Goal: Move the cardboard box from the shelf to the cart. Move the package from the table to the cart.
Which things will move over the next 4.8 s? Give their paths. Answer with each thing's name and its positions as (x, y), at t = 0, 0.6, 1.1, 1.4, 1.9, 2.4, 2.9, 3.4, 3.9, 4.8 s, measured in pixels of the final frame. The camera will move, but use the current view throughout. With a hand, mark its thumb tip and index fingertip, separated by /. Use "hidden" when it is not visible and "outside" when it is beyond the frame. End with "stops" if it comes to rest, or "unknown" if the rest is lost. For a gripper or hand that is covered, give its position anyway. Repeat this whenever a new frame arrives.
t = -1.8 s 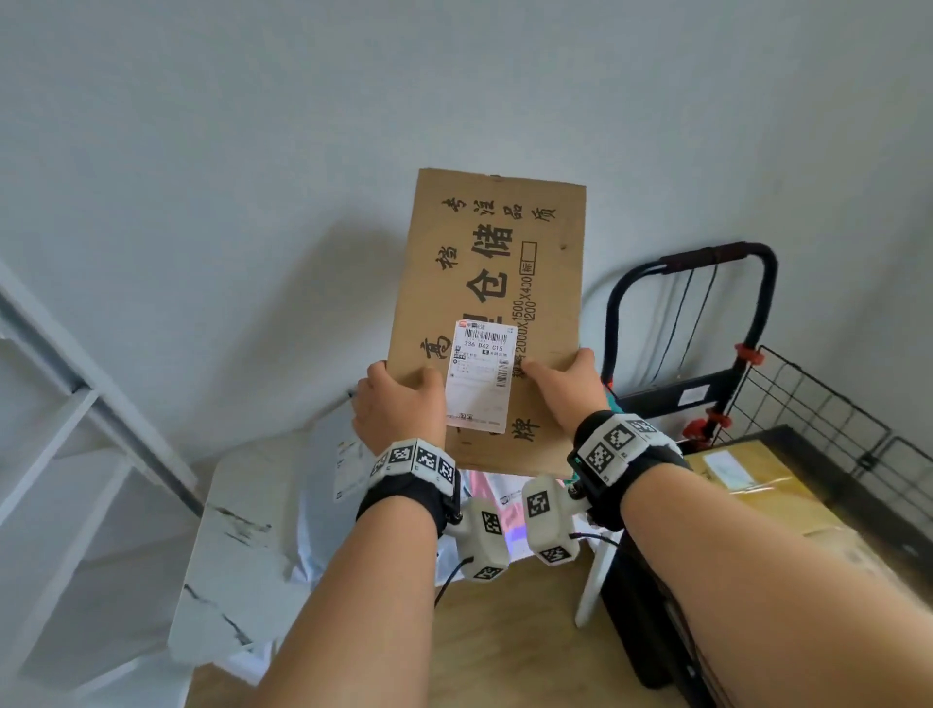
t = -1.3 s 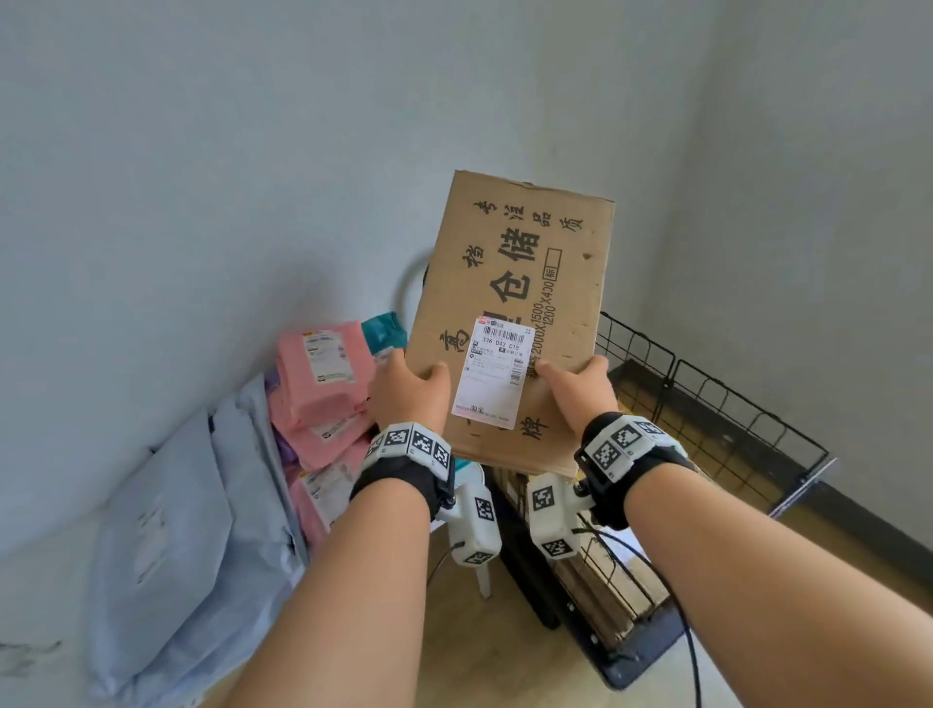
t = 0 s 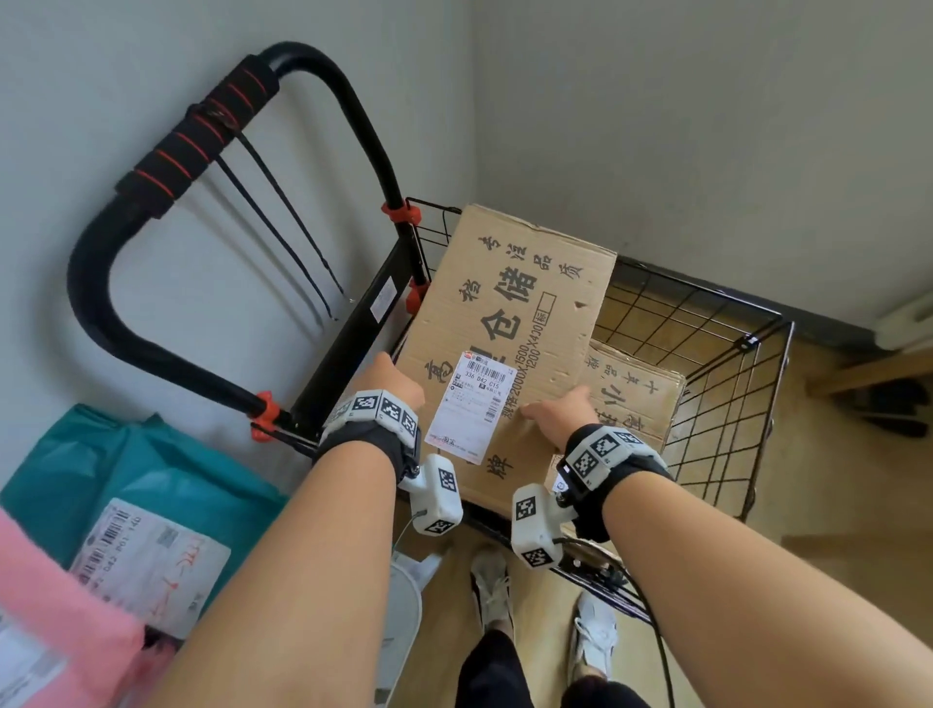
cardboard box with shipping label: (503, 350) (497, 372) (498, 381) (499, 381) (491, 366) stops
left hand: (415, 397)/(395, 374) (421, 394)/(421, 399) (437, 402)/(414, 386) unknown
right hand: (527, 408)/(571, 395) (517, 418)/(557, 409) (503, 424)/(528, 427) (513, 419)/(524, 424) (541, 397)/(545, 406) (569, 420)/(576, 417) (418, 616)/(395, 559) outside outside outside

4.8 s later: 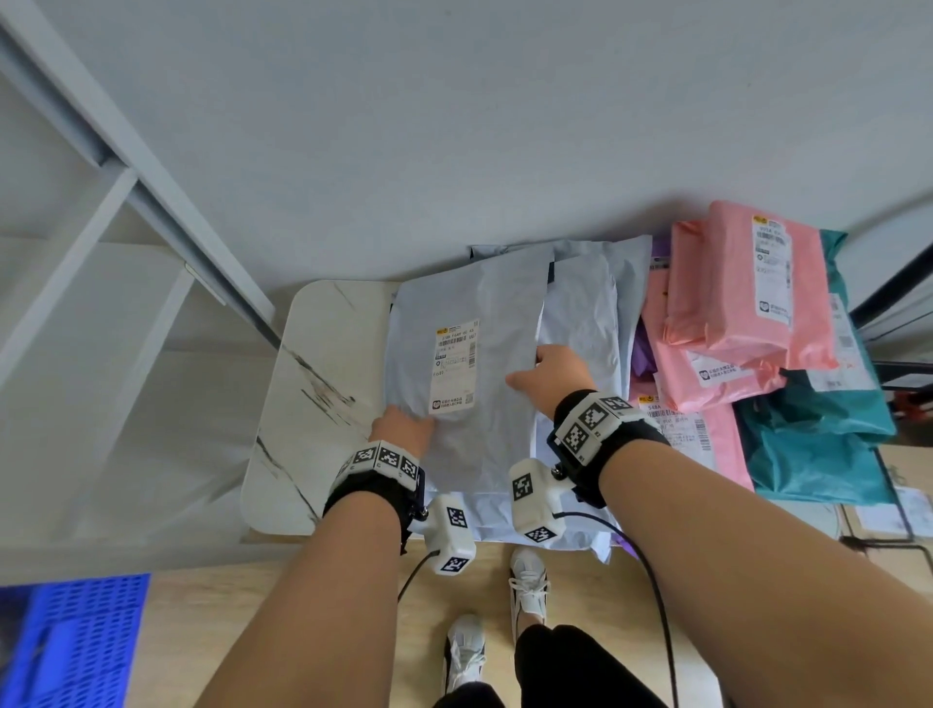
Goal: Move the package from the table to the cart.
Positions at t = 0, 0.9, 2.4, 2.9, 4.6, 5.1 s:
gray mailer package: (466, 372) (487, 394) outside outside (901, 656) (890, 657)
left hand: (424, 420)/(403, 423) (417, 409)/(415, 439) outside outside (907, 653)/(880, 632) (888, 648)/(874, 625)
right hand: (514, 375)/(519, 377) (565, 390)/(554, 390) outside outside outside outside

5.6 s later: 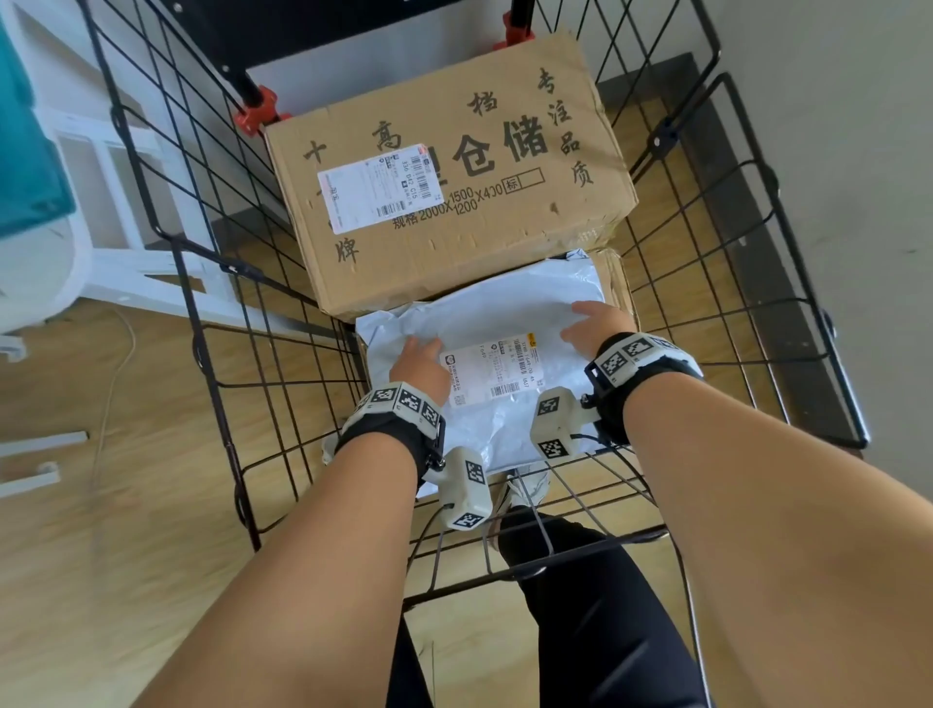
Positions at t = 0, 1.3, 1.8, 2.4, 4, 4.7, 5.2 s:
gray mailer package: (493, 365) (515, 367) stops
pink mailer package: outside outside outside outside (408, 374) (413, 378) (404, 378)
left hand: (432, 368)/(440, 345) outside outside outside (367, 443)/(347, 426) (372, 412)/(359, 401) (351, 397)/(343, 378)
right hand: (567, 333)/(566, 303) outside outside outside (457, 359)/(460, 374) (449, 350)/(447, 356) (428, 361)/(425, 375)

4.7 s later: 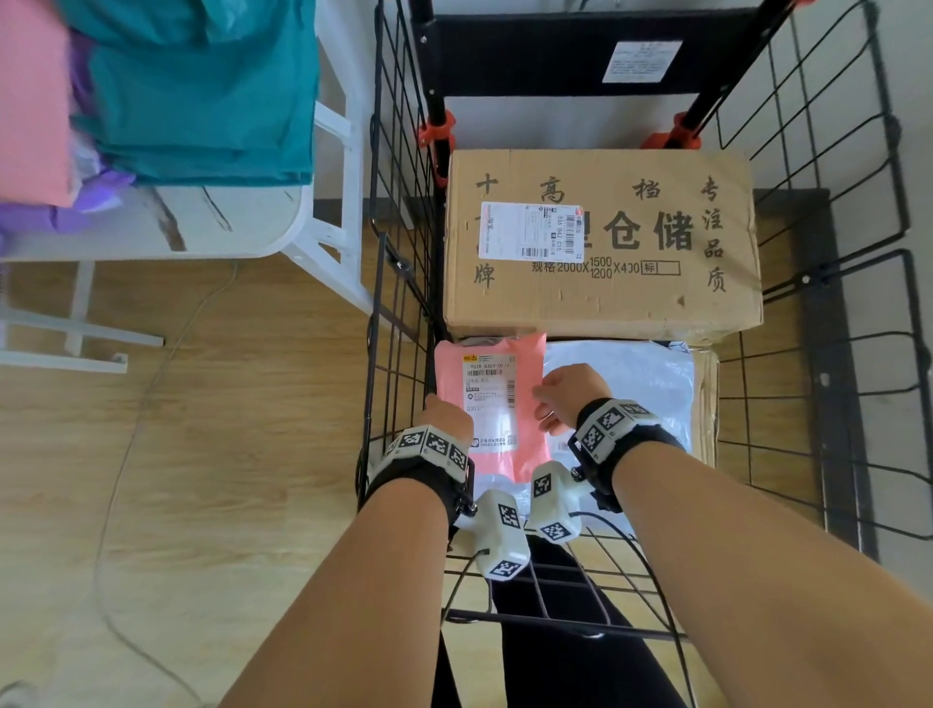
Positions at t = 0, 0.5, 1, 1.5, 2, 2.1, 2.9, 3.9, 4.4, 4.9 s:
pink mailer package: outside outside outside outside outside outside outside outside (613, 267) (599, 405)
left hand: (451, 423)/(438, 408) (439, 404)/(434, 383) (457, 373)/(462, 339) (328, 193)/(368, 170) outside outside outside outside (565, 281)/(541, 255) (568, 410)/(567, 422)
right hand: (539, 393)/(535, 398) (513, 395)/(505, 406) (559, 373)/(562, 372) (560, 212)/(560, 218) outside outside outside outside (682, 299)/(680, 291) (634, 440)/(657, 434)

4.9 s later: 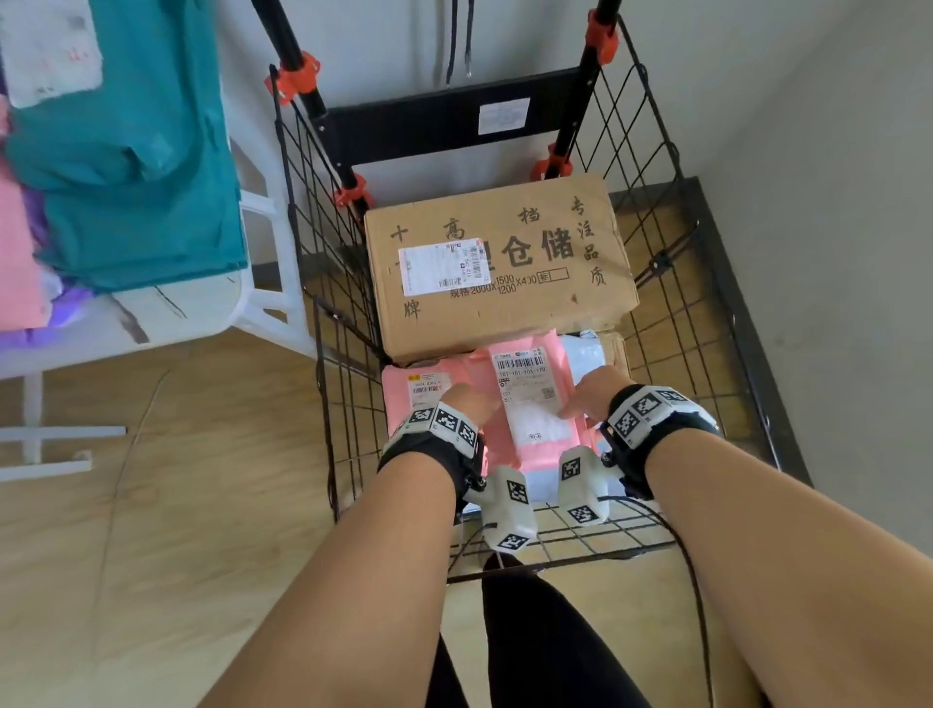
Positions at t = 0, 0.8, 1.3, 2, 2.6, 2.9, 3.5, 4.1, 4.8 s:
pink mailer package: (529, 397) (509, 404) (502, 404) stops
left hand: (499, 406)/(499, 415) (451, 413)/(446, 393) (434, 425)/(434, 389) (427, 411)/(424, 386) (351, 307)/(351, 283) (190, 237)/(190, 198) outside outside outside
right hand: (556, 419)/(576, 410) (541, 408)/(529, 363) (498, 412)/(491, 367) (525, 397)/(520, 356) (482, 299)/(487, 285) (329, 209)/(336, 194) outside outside (45, 23)/(102, 21)

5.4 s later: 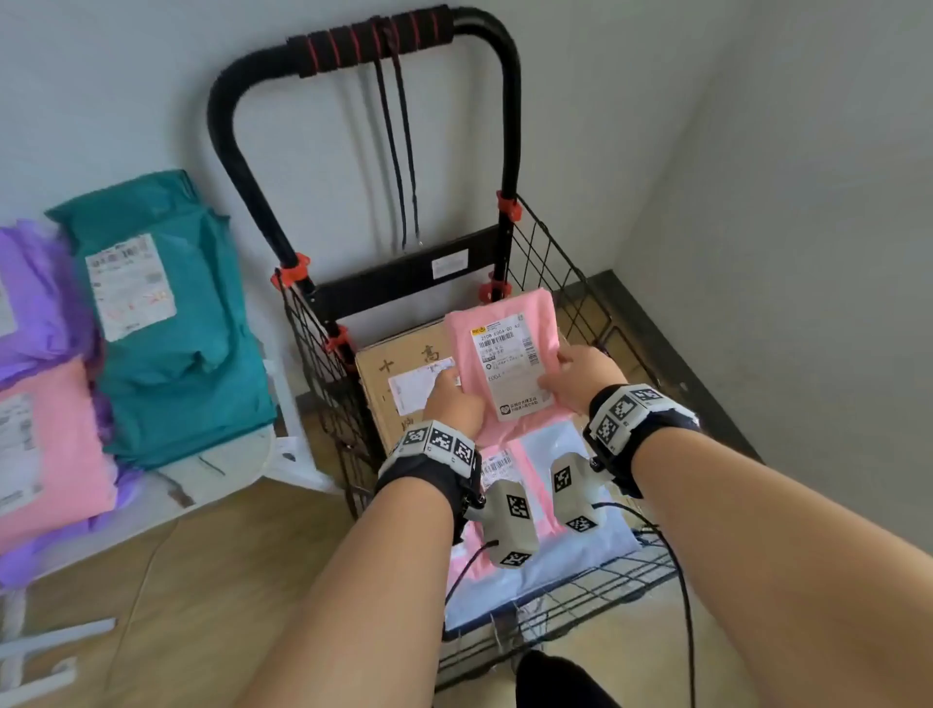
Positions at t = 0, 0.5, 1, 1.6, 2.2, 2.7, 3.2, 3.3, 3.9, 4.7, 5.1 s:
pink mailer package: (509, 365) (563, 453) (564, 461) (572, 458) (550, 432) stops
pink mailer package: (44, 453) (44, 453) (44, 453) (44, 453) (44, 453) (44, 453) (44, 453) (44, 453) (42, 468) (198, 388) (413, 404)
left hand: (471, 405)/(467, 374) (535, 474)/(536, 467) (537, 481)/(535, 476) (540, 469)/(541, 464) (449, 420)/(458, 413) (187, 403)/(211, 381) outside outside outside (144, 442)/(139, 446) (386, 432)/(383, 446)
right hand: (542, 378)/(544, 371) (601, 462)/(605, 465) (600, 460)/(604, 461) (609, 457)/(608, 446) (546, 406)/(547, 401) (319, 361)/(330, 353) (69, 428)/(87, 405) (59, 452)/(80, 426) (24, 514)/(70, 463) (217, 386)/(226, 378) (442, 410)/(443, 396)

